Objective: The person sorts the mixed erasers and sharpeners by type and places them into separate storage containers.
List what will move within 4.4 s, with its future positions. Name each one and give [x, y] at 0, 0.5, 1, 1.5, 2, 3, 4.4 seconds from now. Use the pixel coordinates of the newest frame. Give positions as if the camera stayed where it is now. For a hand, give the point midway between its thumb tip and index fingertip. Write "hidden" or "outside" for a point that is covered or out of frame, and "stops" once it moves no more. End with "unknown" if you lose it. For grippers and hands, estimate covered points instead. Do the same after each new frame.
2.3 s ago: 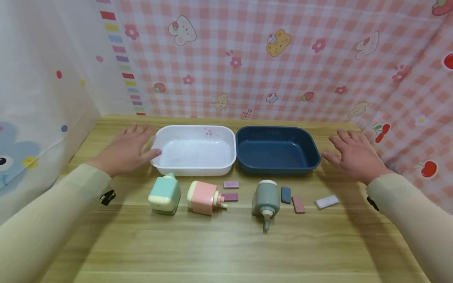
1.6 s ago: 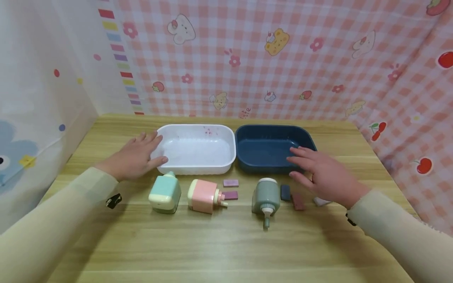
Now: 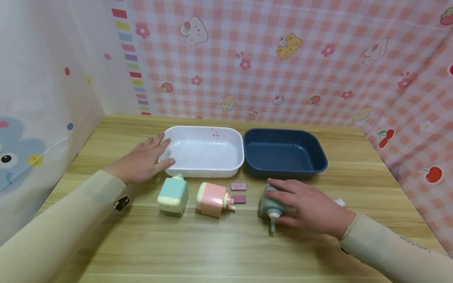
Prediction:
gray-green pencil sharpener: [272, 203] [272, 203] [271, 203] [271, 202] [271, 205] [262, 165] [203, 145]
right hand: [267, 204] [267, 205] [265, 205] [264, 205] [265, 208] [257, 172] [198, 147]

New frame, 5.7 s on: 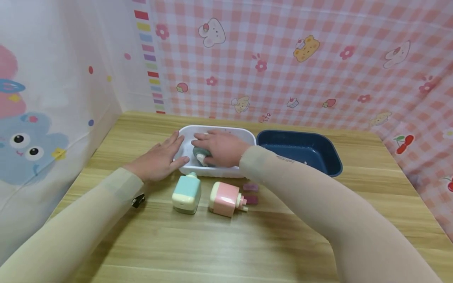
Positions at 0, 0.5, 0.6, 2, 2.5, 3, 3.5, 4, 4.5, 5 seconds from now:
gray-green pencil sharpener: [202, 153] [201, 150] [200, 151] [197, 151] [196, 152] stops
right hand: [197, 152] [198, 151] [197, 151] [198, 154] [201, 156] [197, 156] [196, 156] [200, 155] [207, 165] [214, 184]

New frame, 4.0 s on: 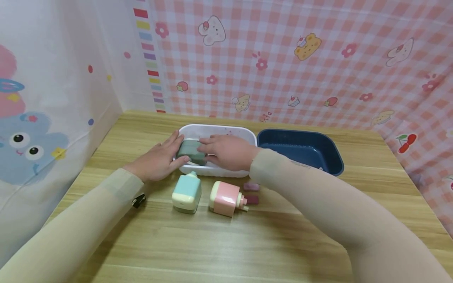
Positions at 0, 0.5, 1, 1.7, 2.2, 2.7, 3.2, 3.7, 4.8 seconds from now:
pink pencil sharpener: [226, 198] [226, 198] [226, 198] [223, 200] [223, 199] [222, 199] [222, 199] [221, 198] [222, 151]
right hand: [201, 154] [207, 165] [214, 184] [221, 199] [222, 201] [222, 202] [221, 201] [220, 201] [221, 156]

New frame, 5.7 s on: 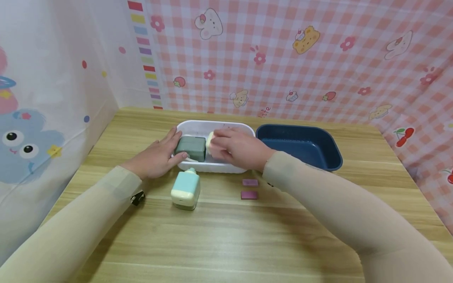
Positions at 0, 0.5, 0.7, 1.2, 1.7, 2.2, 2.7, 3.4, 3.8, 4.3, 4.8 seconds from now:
right hand: [213, 149] [212, 146] [214, 143] [221, 135] [224, 149] [220, 149] [216, 144] [213, 143] [209, 144] [194, 167] [183, 197]

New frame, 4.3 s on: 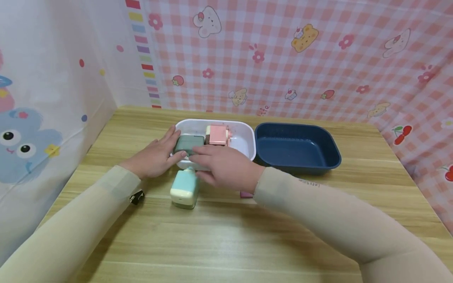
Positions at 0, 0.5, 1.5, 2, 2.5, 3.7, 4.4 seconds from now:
right hand: [193, 166] [183, 196] [182, 193] [186, 193] [185, 191] [189, 194] [191, 197]

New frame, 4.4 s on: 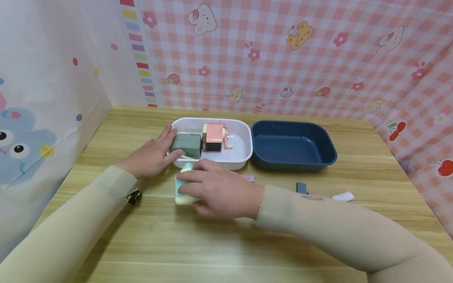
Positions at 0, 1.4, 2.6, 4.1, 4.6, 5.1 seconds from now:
mint and cream pencil sharpener: [185, 187] [207, 149] [195, 151] [216, 149] [218, 150] [221, 148]
right hand: [188, 195] [206, 157] [195, 161] [214, 153] [216, 152] [219, 153]

